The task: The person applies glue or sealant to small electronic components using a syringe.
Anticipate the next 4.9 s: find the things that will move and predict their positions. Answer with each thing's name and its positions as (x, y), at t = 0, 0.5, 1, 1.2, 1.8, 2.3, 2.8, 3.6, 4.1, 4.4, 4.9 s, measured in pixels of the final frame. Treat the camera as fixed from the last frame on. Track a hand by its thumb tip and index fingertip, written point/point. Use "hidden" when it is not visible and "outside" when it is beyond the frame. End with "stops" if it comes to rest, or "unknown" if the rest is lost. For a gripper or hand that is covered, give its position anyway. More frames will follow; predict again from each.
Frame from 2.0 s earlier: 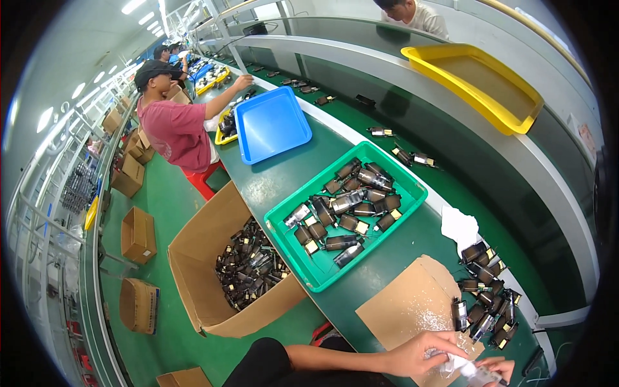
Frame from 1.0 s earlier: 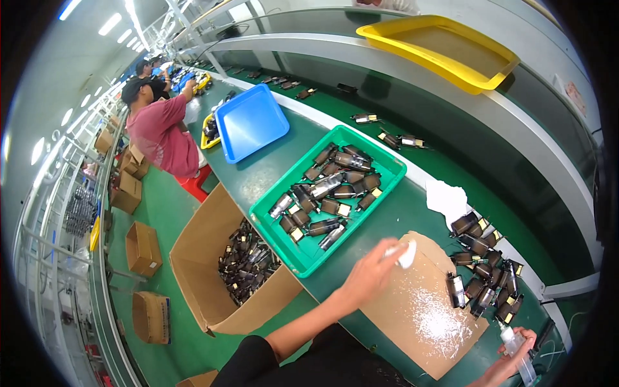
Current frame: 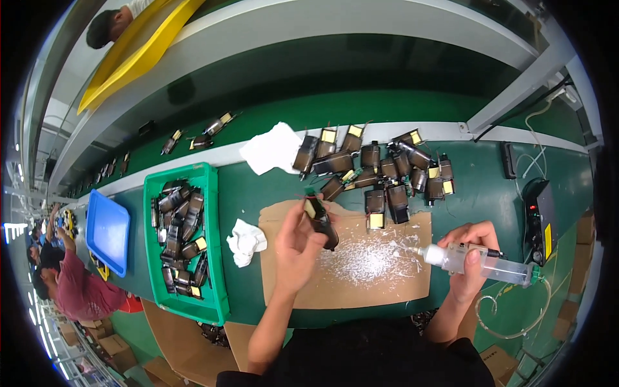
clear glue syringe with green cap: (481, 264) (430, 343) (413, 362) (413, 366) (413, 382) outside outside (431, 326) (408, 283) (411, 285) (443, 316)
dark electronic component with yellow patch: (320, 222) (316, 264) (331, 288) (332, 292) (332, 304) (326, 312) (324, 316) (232, 279) hidden hidden hidden
dark electronic component with yellow patch: (220, 123) (220, 123) (220, 123) (220, 123) (220, 123) (220, 123) (220, 123) (220, 123) (220, 123) (259, 97) (325, 238)
left hand: (335, 234)/(324, 200) (291, 266)/(338, 238) (311, 312)/(354, 270) (311, 315)/(356, 272) (316, 331)/(363, 284) (313, 340)/(360, 296) (308, 344)/(358, 301) (250, 285)/(237, 253) (258, 134)/(254, 115) (267, 108)/(262, 90) (300, 240)/(334, 219)
right hand: (472, 249)/(463, 238) (394, 322)/(413, 302) (365, 339)/(382, 323) (368, 339)/(385, 325) (370, 354)/(389, 341) (367, 362)/(384, 352) (363, 368)/(381, 356) (400, 309)/(413, 295) (371, 277)/(385, 265) (375, 276)/(390, 266) (392, 295)/(417, 275)

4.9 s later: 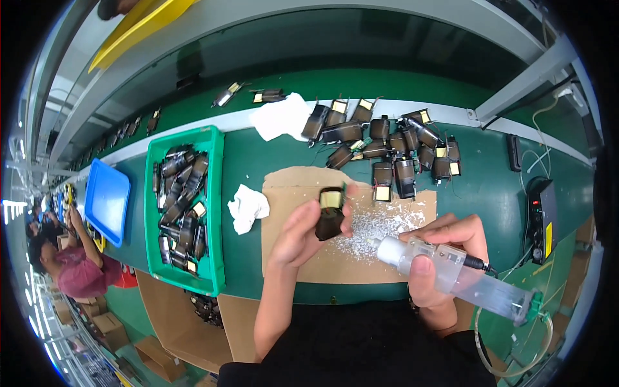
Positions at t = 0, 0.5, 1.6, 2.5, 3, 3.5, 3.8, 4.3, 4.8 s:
clear glue syringe with green cap: (457, 279) (435, 294) (431, 302) (431, 302) (433, 278) (420, 247) (430, 255) (456, 271) (451, 299)
dark electronic component with yellow patch: (330, 213) (330, 254) (330, 265) (328, 266) (255, 224) (222, 214) (206, 209) (183, 201) (183, 201)
dark electronic component with yellow patch: (269, 96) (269, 96) (269, 96) (269, 96) (269, 96) (269, 96) (335, 72) (323, 181) (340, 258)
left hand: (308, 200)/(343, 185) (318, 257)/(359, 228) (320, 270)/(361, 243) (313, 270)/(358, 245) (260, 238)/(262, 209) (304, 102)/(314, 81) (316, 89)/(322, 66) (289, 167)/(327, 143) (326, 264)/(369, 231)
right hand: (405, 253)/(430, 235) (374, 267)/(405, 248) (368, 280)/(402, 257) (370, 280)/(399, 259) (382, 265)/(407, 244) (380, 239)/(392, 230) (393, 241)/(406, 235) (415, 249)/(430, 235) (397, 273)/(424, 254)

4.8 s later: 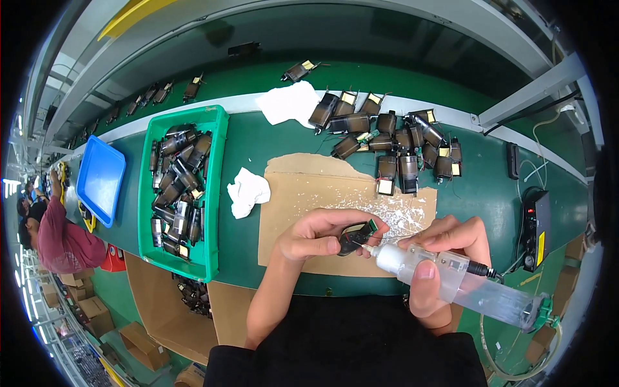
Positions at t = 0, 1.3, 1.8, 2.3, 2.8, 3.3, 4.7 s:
clear glue syringe with green cap: (461, 284) (456, 287) (457, 288) (458, 288) (443, 302) (414, 250) (461, 284)
dark electronic component with yellow patch: (356, 237) (358, 250) (356, 252) (355, 255) (342, 235) hidden hidden
dark electronic component with yellow patch: (299, 71) (299, 71) (299, 71) (299, 71) (299, 71) (299, 71) (349, 240)
left hand: (332, 249)/(375, 219) (336, 266)/(379, 235) (333, 266)/(378, 240) (333, 272)/(376, 244) (323, 247)/(352, 216) (232, 129)/(228, 111) (326, 234)/(377, 212)
right hand: (410, 257)/(435, 239) (403, 265)/(429, 245) (401, 269)/(428, 250) (402, 272)/(427, 250) (420, 284)/(445, 256) (380, 236)/(393, 227) (413, 259)/(434, 236)

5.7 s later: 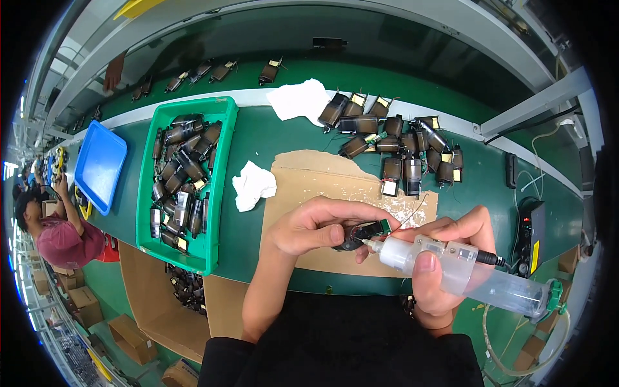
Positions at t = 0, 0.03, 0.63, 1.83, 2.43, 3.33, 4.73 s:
clear glue syringe with green cap: (467, 276) (467, 276) (467, 275) (421, 236) (458, 245) (464, 258) (466, 267)
dark electronic component with yellow patch: (270, 71) (270, 71) (270, 71) (270, 71) (325, 71) (367, 215) (370, 226)
left hand: (340, 236)/(387, 214) (341, 237)/(387, 215) (340, 238)/(387, 219) (238, 105)/(232, 89) (315, 85)/(304, 71) (340, 218)/(380, 195) (349, 238)/(386, 213)
right hand: (410, 257)/(441, 235) (409, 256)/(441, 235) (412, 258)/(442, 236) (385, 227)/(399, 224) (416, 220)/(431, 215) (405, 236)/(434, 218) (411, 250)/(441, 231)

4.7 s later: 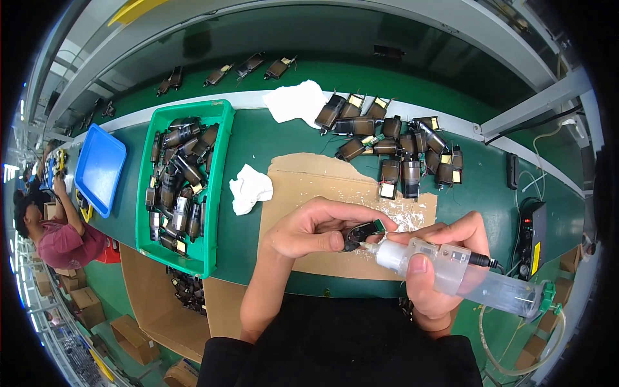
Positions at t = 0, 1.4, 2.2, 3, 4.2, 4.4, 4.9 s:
clear glue syringe with green cap: (460, 277) (452, 262) (430, 256) (470, 269) (466, 272) (465, 277) (467, 278)
dark electronic component with yellow patch: (362, 234) (261, 201) hidden hidden hidden hidden hidden
dark electronic component with yellow patch: (279, 68) (279, 68) (320, 54) (378, 212) (372, 226) (372, 226) (372, 232)
left hand: (341, 246)/(381, 218) (265, 211)/(273, 181) (315, 65)/(304, 50) (350, 218)/(387, 193) (354, 250)/(390, 213) (352, 252)/(389, 214) (348, 256)/(389, 221)
right hand: (404, 259)/(436, 238) (408, 243)/(426, 231) (392, 241)/(407, 234) (416, 245)/(446, 225) (407, 253)/(438, 230) (406, 255)/(439, 233) (407, 260)/(440, 235)

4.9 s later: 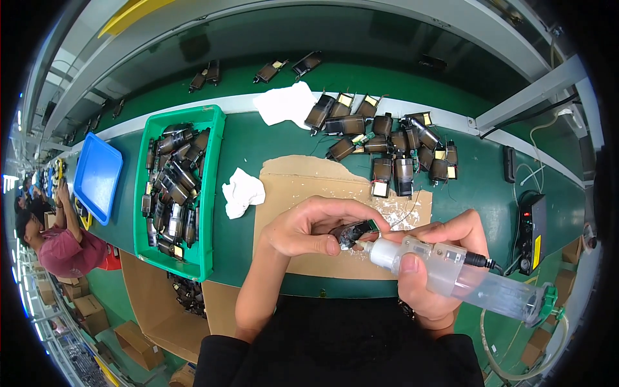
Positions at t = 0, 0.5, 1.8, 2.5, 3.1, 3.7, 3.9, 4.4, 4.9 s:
clear glue syringe with green cap: (458, 279) (458, 283) (425, 244) (476, 267) (459, 276) (457, 278) (456, 279) (458, 281) (459, 284)
dark electronic component with yellow patch: (270, 71) (270, 71) (293, 67) (356, 197) (353, 233) (349, 239) (349, 240) (347, 243) hidden
left hand: (334, 258)/(378, 221) (330, 262)/(378, 229) (293, 73)/(287, 56) (338, 190)/(369, 170) (331, 246)/(374, 210) (330, 256)/(373, 215) (329, 256)/(372, 217) (326, 258)/(373, 221) unknown
right hand: (393, 261)/(429, 234) (403, 265)/(431, 241) (391, 230)/(404, 223) (424, 239)/(456, 218) (395, 256)/(427, 231) (393, 260)/(428, 235) (393, 261)/(429, 236) (392, 266)/(428, 238) (394, 271)/(429, 243)

